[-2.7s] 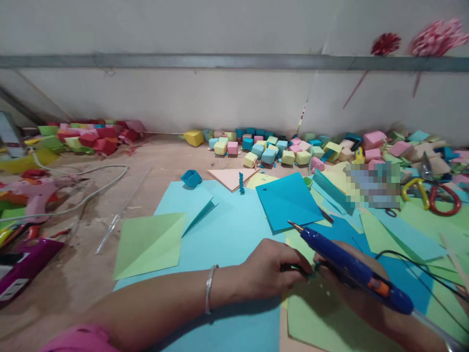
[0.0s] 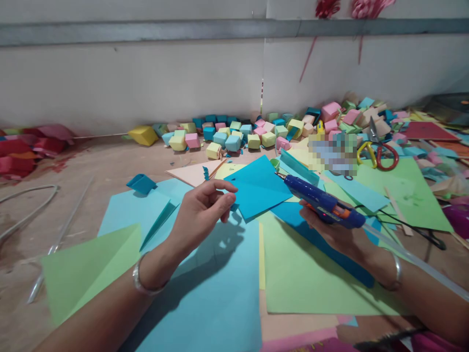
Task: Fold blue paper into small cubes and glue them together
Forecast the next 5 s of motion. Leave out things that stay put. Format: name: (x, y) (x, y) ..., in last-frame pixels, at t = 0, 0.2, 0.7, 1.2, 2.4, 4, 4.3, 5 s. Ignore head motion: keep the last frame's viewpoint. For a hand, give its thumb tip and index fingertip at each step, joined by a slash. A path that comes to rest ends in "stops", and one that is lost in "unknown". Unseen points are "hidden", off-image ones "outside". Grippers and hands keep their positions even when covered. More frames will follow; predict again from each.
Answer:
blue hot glue gun: (322, 201) (322, 202) (324, 202) (326, 201) (326, 217) (301, 230) (381, 189) (430, 190)
folded blue paper strip: (234, 211) (222, 225) (195, 243) hidden hidden hidden hidden hidden
blue paper zigzag spring: (206, 173) (206, 173) (206, 173) (206, 173) (236, 192) (251, 211) (249, 205) (243, 174)
dark blue square paper sheet: (258, 188) (258, 188) (258, 188) (259, 188) (259, 224) stops
left hand: (236, 194)/(236, 196) (220, 206)/(222, 203) (208, 201)/(220, 178) (245, 215)/(250, 217) (237, 196)/(239, 198) (249, 214)/(252, 215) (248, 209)/(250, 212) unknown
right hand: (303, 211)/(303, 205) (303, 211)/(303, 208) (304, 211)/(305, 208) (304, 209)/(304, 207) (299, 224)/(309, 223) (296, 229)/(301, 238) (339, 195)/(341, 199) (465, 205)/(451, 177)

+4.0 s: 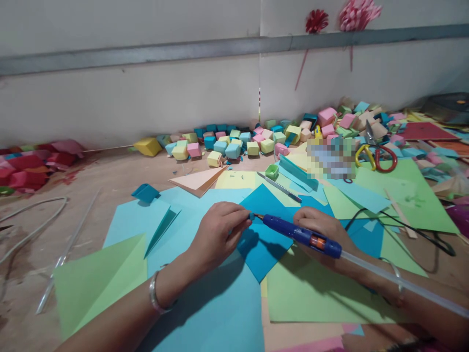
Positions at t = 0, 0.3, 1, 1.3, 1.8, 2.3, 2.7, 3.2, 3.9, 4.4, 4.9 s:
blue hot glue gun: (300, 235) (370, 193) (429, 191) (415, 199) (435, 210) stops
blue paper zigzag spring: (251, 217) (252, 211) (244, 178) (241, 165) (236, 147) (238, 158) (239, 166) hidden hidden hidden hidden
small green paper box: (272, 172) (272, 172) (272, 172) (272, 172) (272, 172) (266, 162) (253, 170) (249, 168) (247, 166) (249, 170) (249, 171)
right hand: (296, 234)/(302, 242) (336, 199)/(339, 202) outside/(452, 176) (467, 211)/(433, 187) (291, 169)/(285, 157) (266, 169)/(259, 153) (256, 177)/(245, 164) (254, 179)/(244, 157) (259, 173)/(254, 156) (261, 175)/(255, 158) (264, 175)/(257, 159)

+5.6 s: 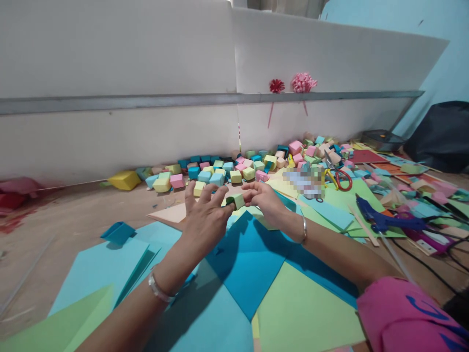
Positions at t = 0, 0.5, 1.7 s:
small green paper box: (235, 200) (236, 201) (238, 245)
left hand: (225, 209)/(230, 214) (227, 208)/(235, 204) (215, 197)/(210, 198)
right hand: (250, 204)/(242, 189) (241, 210)/(228, 195) (246, 251)/(234, 243)

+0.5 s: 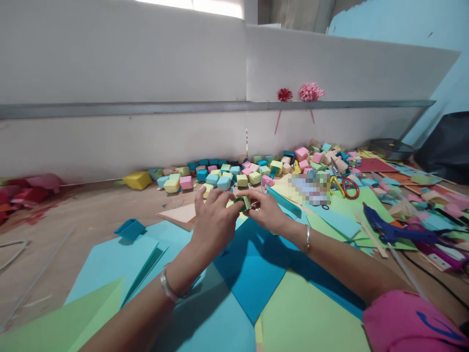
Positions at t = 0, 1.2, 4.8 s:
blue hot glue gun: (394, 232) (394, 232) (335, 206)
small green paper box: (243, 203) (244, 248) hidden
small blue paper box: (130, 230) (130, 230) (253, 270)
left hand: (234, 211)/(242, 207) (225, 198)/(221, 199) (251, 282)/(246, 281)
right hand: (247, 213)/(235, 198) (251, 254)/(239, 245) (327, 236)/(315, 217)

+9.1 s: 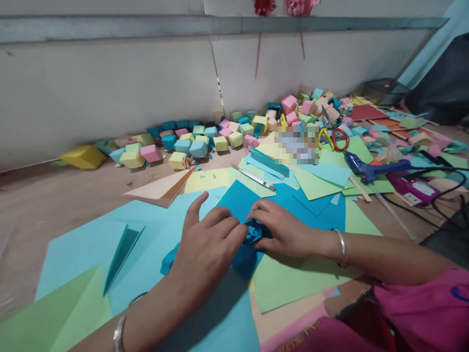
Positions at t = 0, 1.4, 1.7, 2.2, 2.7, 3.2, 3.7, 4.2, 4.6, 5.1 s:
small green paper box: hidden hidden (213, 226) (212, 221) (213, 222) (215, 224) (217, 226) (219, 229) (225, 231) (233, 220)
small blue paper box: (254, 232) (248, 219) (247, 219) (245, 220) (244, 221) (245, 225) (245, 225) (252, 221) (250, 213) (252, 211)
left hand: (238, 227)/(245, 235) (231, 228)/(242, 235) (230, 233)/(246, 233) (226, 232)/(241, 234) (229, 231)/(238, 233) (226, 237)/(237, 240) (224, 239)/(236, 242) (238, 237)/(254, 237) (230, 241)/(226, 202) (235, 228)/(233, 213)
right hand: (255, 245)/(252, 230) (260, 236)/(243, 208) (264, 233)/(245, 206) (265, 232)/(242, 208) (265, 234)/(243, 210) (264, 235)/(243, 213) (264, 234)/(244, 214) (257, 232)/(241, 215) (261, 221)/(248, 200) (258, 221)/(247, 200)

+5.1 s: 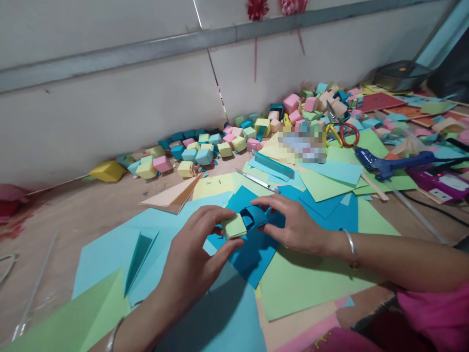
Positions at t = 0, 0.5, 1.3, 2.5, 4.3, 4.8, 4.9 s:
blue hot glue gun: (388, 165) (388, 165) (388, 165) (388, 165) (372, 160) (429, 140) outside
small green paper box: (234, 227) (240, 225) (242, 224) (250, 234) (254, 239) stops
small blue paper box: (254, 217) (254, 221) (253, 220) (249, 229) (256, 244) stops
left hand: (236, 234)/(234, 219) (241, 234)/(238, 220) (233, 229)/(244, 212) (256, 236)/(250, 224) unknown
right hand: (261, 226)/(249, 206) (257, 234)/(248, 214) (258, 234)/(249, 215) (257, 234)/(248, 225) (394, 150)/(375, 142) (461, 151)/(458, 124) outside

